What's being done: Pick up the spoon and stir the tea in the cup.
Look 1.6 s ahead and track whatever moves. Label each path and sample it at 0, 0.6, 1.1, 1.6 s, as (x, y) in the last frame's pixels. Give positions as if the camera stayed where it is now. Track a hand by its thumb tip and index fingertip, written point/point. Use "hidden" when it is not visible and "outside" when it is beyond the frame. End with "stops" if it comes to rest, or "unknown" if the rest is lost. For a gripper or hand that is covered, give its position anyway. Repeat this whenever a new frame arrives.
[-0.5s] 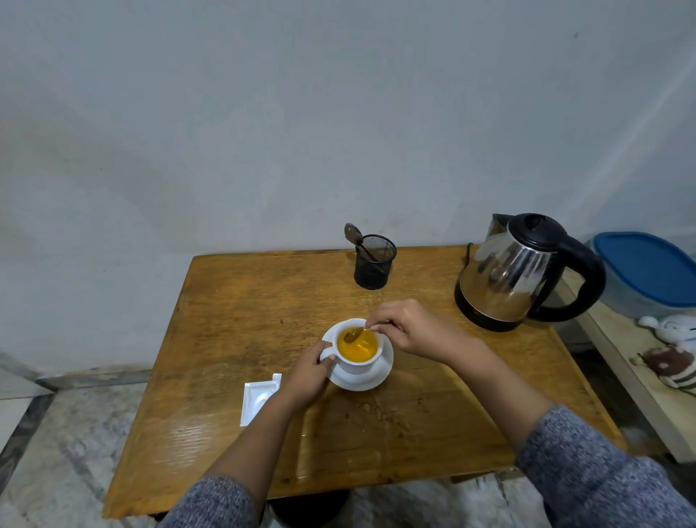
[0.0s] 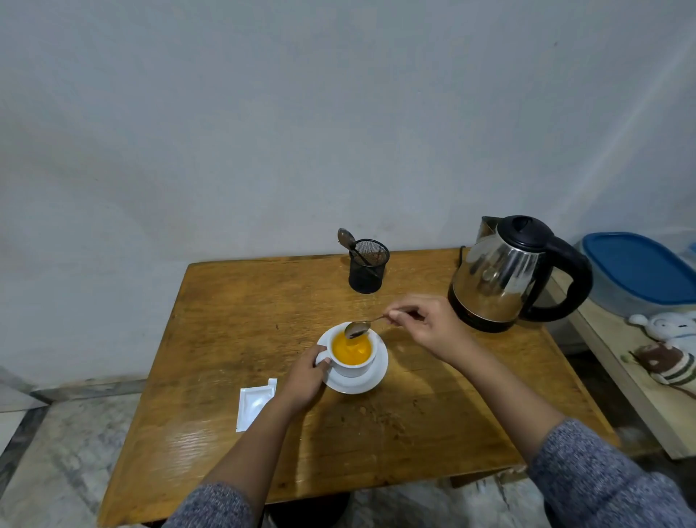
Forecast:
metal teaspoon: (375, 320) (423, 347) (411, 351) (412, 351)
right hand: (391, 312)/(382, 311) (439, 360)/(434, 354) (414, 392)/(411, 372) (412, 392)/(410, 370)

